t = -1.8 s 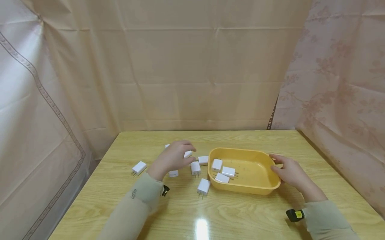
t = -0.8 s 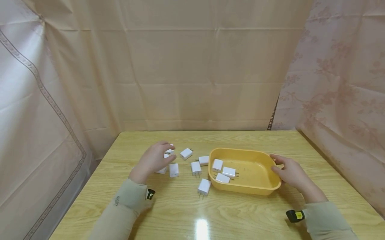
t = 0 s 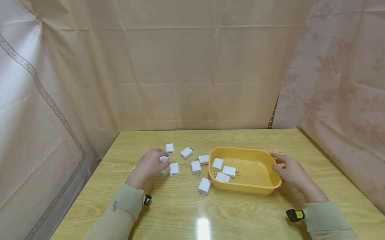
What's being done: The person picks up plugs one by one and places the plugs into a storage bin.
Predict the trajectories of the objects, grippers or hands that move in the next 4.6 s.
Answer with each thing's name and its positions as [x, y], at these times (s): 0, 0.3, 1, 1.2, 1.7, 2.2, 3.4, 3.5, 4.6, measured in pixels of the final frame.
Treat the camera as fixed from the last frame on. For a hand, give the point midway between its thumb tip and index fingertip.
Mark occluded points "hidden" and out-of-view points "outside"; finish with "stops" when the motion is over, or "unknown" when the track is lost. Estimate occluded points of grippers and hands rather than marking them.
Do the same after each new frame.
white USB charger plug: [162, 171] [162, 171] [162, 171] [162, 171] [162, 168] [162, 168] [162, 169] [163, 168] [181, 158]
left hand: [170, 159] [169, 162] [166, 167] [166, 168] [165, 169] [165, 169] [166, 169] [166, 168] [185, 159]

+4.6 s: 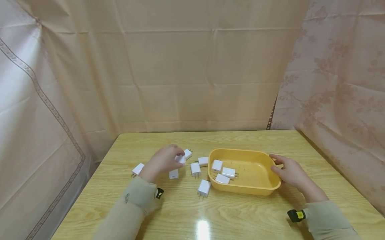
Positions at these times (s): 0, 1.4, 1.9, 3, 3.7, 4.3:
white USB charger plug: [180, 160] [212, 158] [224, 164] [226, 175] [228, 177] [225, 178]
left hand: [185, 160] [217, 160] [228, 166] [229, 176] [228, 174] [221, 164]

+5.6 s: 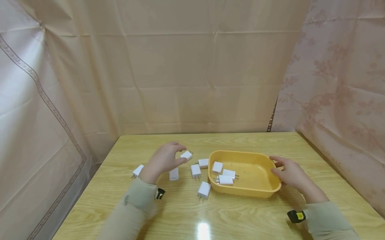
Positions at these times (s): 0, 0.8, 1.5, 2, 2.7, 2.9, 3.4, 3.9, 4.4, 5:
white USB charger plug: [138, 171] [138, 171] [138, 171] [138, 171] [138, 171] [138, 171] [138, 171] [142, 170] [142, 170] [149, 169]
left hand: [187, 155] [167, 154] [155, 154] [152, 156] [149, 160] [149, 161] [145, 164] [145, 167] [145, 168] [152, 167]

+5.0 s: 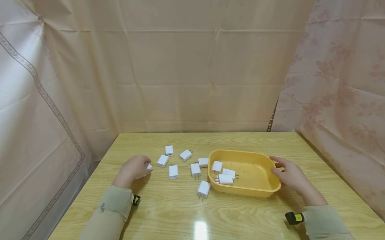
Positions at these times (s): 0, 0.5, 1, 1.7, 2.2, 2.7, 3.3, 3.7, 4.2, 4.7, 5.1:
white USB charger plug: [149, 167] [157, 163] [166, 157] [182, 153] [197, 149] [211, 152] [222, 157] [225, 161] [226, 165] [227, 169] [228, 169]
left hand: [151, 166] [158, 162] [169, 157] [186, 154] [201, 150] [215, 153] [226, 159] [228, 161] [229, 164] [229, 167] [230, 167]

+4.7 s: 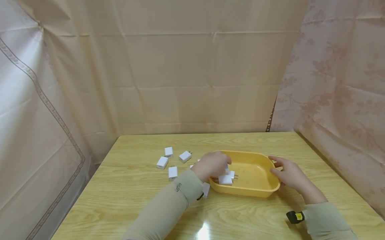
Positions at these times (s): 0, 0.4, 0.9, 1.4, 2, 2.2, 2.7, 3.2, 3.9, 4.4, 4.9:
left hand: [228, 167] [229, 167] [228, 162] [218, 156] [207, 153] [203, 153] [197, 156] [190, 159] [184, 164] [182, 166] [179, 169]

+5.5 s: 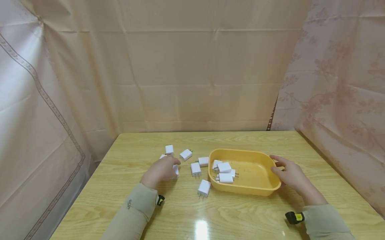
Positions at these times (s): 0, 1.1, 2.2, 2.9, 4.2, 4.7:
white USB charger plug: [175, 170] [176, 170] [180, 164] [187, 160] [209, 156] [222, 161]
left hand: [179, 170] [180, 171] [184, 165] [191, 161] [213, 157] [226, 162]

